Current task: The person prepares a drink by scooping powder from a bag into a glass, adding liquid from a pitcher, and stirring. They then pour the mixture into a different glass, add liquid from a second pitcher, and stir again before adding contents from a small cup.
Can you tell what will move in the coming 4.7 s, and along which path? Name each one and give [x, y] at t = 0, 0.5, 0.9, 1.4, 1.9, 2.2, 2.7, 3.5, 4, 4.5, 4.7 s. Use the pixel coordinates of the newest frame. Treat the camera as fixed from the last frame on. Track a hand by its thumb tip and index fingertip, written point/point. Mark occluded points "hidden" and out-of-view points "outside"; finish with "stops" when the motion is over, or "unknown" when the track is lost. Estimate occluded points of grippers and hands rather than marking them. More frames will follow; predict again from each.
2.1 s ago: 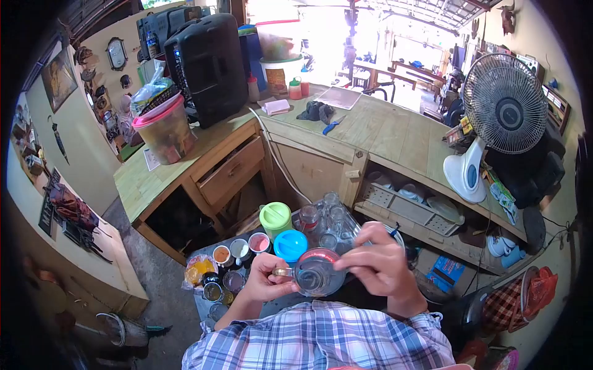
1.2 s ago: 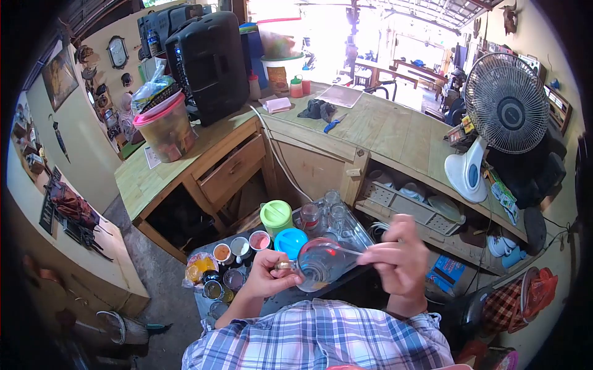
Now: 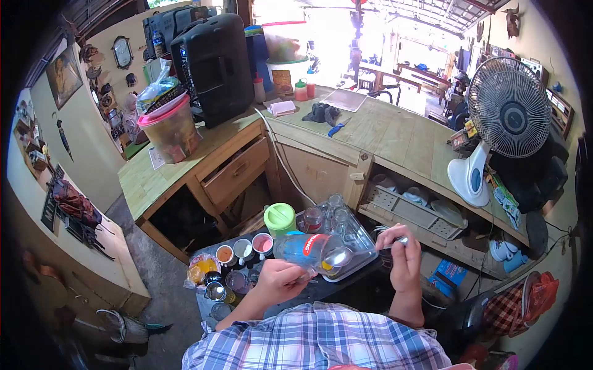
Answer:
clear glass mug with red label: [309, 252] [302, 242] [298, 240] [301, 241] [302, 244] [305, 245] [310, 248] [323, 272] stops
metal spoon: [367, 250] [336, 249] [339, 245] [332, 245] [349, 250] [349, 259] [360, 254] [339, 264] [343, 267] [357, 260] [334, 267]
left hand: [313, 276]/[303, 278] [312, 266]/[306, 271] [306, 267]/[304, 267] [308, 266]/[301, 273] [305, 267]/[297, 272] [309, 268]/[300, 272] [311, 269]/[298, 273] [307, 285]/[281, 283] [306, 287]/[282, 283] [302, 283]/[283, 282] [302, 282]/[284, 283]
right hand: [395, 241]/[384, 242] [366, 239]/[348, 240] [371, 236]/[355, 231] [354, 242]/[339, 235] [390, 227]/[372, 231] [390, 253]/[362, 253] [373, 261]/[373, 260] [348, 280]/[337, 273] [352, 273]/[346, 267] [368, 270]/[366, 262] [346, 271]/[341, 265]

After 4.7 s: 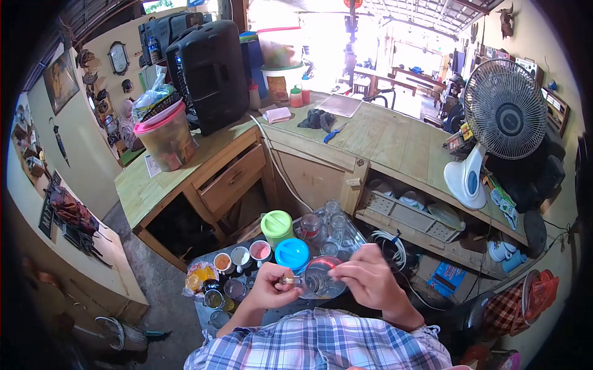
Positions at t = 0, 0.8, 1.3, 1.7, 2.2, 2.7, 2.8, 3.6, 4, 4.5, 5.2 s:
clear glass mug with red label: [322, 277] [312, 260] [304, 253] [302, 252] [304, 254] [307, 256] [309, 257] [314, 279] [314, 282] [314, 282] [315, 287]
metal spoon: [332, 276] [347, 259] [351, 267] [338, 258] [351, 273] [350, 261] [341, 257] [341, 259] [342, 259] [345, 263] [332, 281]
left hand: [300, 290]/[282, 292] [305, 284]/[298, 283] [305, 277]/[294, 284] [309, 277]/[300, 282] [309, 277]/[301, 282] [308, 278]/[300, 281] [307, 279]/[298, 282] [292, 284]/[271, 278] [289, 286]/[271, 279] [293, 288]/[269, 282] [292, 293]/[270, 285]
right hand: [344, 280]/[339, 273] [359, 262]/[358, 254] [397, 254]/[373, 255] [353, 250]/[339, 255] [387, 281]/[366, 276] [368, 269]/[367, 266] [356, 263]/[357, 262] [354, 268]/[352, 264] [356, 263]/[351, 259] [350, 277]/[345, 272] [344, 281]/[338, 273]

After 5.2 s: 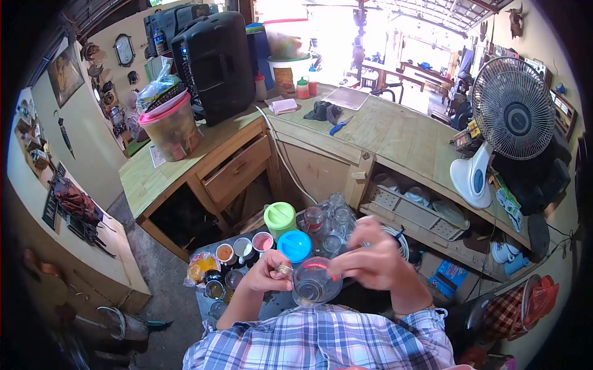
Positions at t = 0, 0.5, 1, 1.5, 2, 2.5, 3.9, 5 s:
clear glass mug with red label: [315, 281] [312, 261] [306, 251] [306, 248] [296, 246] [294, 250] [284, 264] [293, 269]
metal spoon: [332, 276] [365, 253] [344, 257] [331, 258] [346, 267] [354, 255] [306, 265] [310, 254]
left hand: [291, 287]/[270, 278] [300, 280]/[288, 282] [307, 276]/[300, 278] [314, 274]/[308, 278] [304, 272]/[297, 276] [297, 274]/[288, 277] [287, 287]/[282, 285] [282, 281]/[267, 283]
right hand: [344, 277]/[338, 268] [393, 260]/[384, 248] [373, 256]/[364, 255] [349, 258]/[339, 266] [388, 264]/[366, 251] [377, 257]/[372, 255] [313, 260]/[307, 264] [320, 255]/[315, 254]

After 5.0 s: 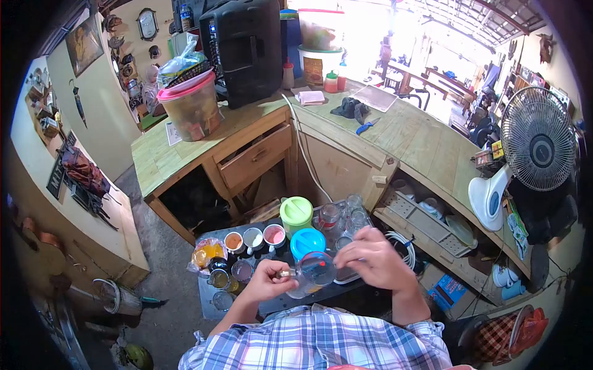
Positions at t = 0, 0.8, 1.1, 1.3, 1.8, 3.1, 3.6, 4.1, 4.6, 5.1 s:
clear glass mug with red label: [312, 274] [298, 272] [292, 279] [278, 281] [276, 281] [271, 285] [273, 280] stops
metal spoon: [335, 263] [318, 262] [306, 271] [309, 267] [311, 274] [283, 270] [288, 267] [283, 267] [282, 273] [291, 272]
left hand: [299, 284]/[282, 285] [289, 287]/[280, 288] [288, 291]/[280, 292] [275, 296]/[270, 296] [273, 291]/[266, 295] [268, 299]/[261, 290] [238, 295]/[235, 274] [186, 264]/[178, 248] [230, 250]/[229, 237] [261, 250]/[262, 219]
right hand: [345, 264]/[340, 263] [324, 256]/[321, 255] [310, 257]/[304, 260] [329, 249]/[323, 252] [332, 250]/[325, 254] [309, 257]/[299, 263] [317, 254]/[306, 259] [311, 259]/[300, 262] [303, 268]/[297, 270] [312, 279]/[307, 278]

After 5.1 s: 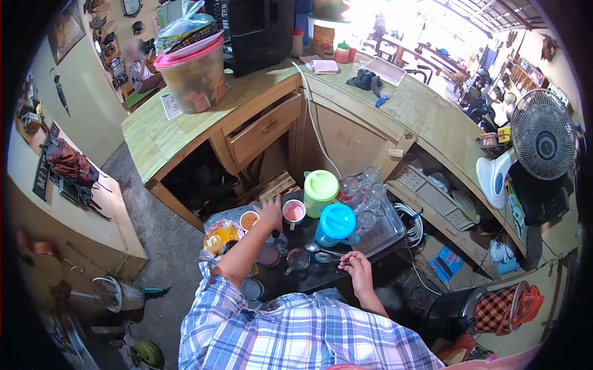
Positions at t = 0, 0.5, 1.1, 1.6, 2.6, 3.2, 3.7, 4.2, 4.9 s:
metal spoon: [328, 252] [326, 251] [332, 240] [296, 258] [318, 255] [306, 270] [323, 251] [290, 256] [316, 253]
white cup with orange powder: [249, 221] [253, 220] [259, 215] [282, 252] [276, 253] [265, 245] [267, 249] [280, 251] [241, 228]
left hand: [282, 229]/[281, 195] [259, 230]/[247, 211] [271, 228]/[248, 189] [296, 265]/[269, 235] [291, 264]/[255, 228] [281, 254]/[234, 223] [284, 255]/[236, 233] [296, 261]/[258, 236] [257, 235]/[226, 207]
right hand: [351, 257]/[346, 257] [349, 251]/[344, 253] [363, 246]/[351, 244] [309, 274]/[309, 270] [343, 252]/[332, 256] [313, 273]/[312, 271] [350, 260]/[343, 264] [302, 263]/[302, 263] [332, 256]/[328, 256]

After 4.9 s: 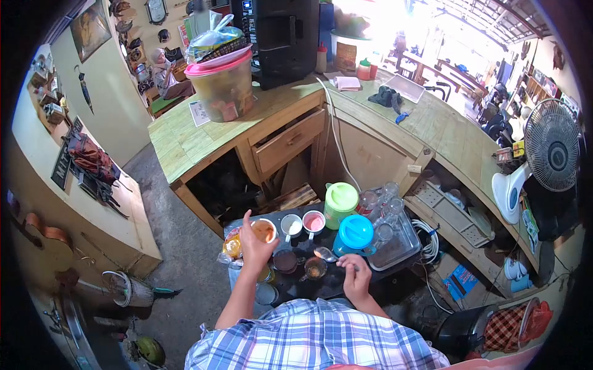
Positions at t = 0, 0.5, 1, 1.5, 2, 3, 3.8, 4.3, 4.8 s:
metal spoon: [334, 259] [328, 268] [344, 261] [340, 256] [340, 256] [279, 248] [272, 255] stops
white cup with orange powder: [263, 232] [272, 228] [274, 231] [274, 230] [274, 227] [268, 230] stops
blue lidded pitcher: [354, 236] [354, 236] [354, 236] [354, 236] [354, 236] [354, 236] [352, 239] [343, 258] [350, 278]
left hand: [278, 239]/[250, 211] [277, 232]/[269, 207] [281, 244]/[273, 212] [278, 235]/[271, 219] [282, 236]/[269, 217] [286, 251]/[297, 250] [277, 256]/[286, 254] [279, 257]/[289, 257] [274, 258]/[284, 258]
right hand: [349, 262]/[345, 263] [337, 272]/[335, 270] [361, 262]/[356, 261] [366, 257]/[361, 257] [366, 257]/[362, 258] [352, 241]/[355, 232] [362, 236]/[363, 238] [351, 256]/[358, 237] [347, 280]/[349, 247]

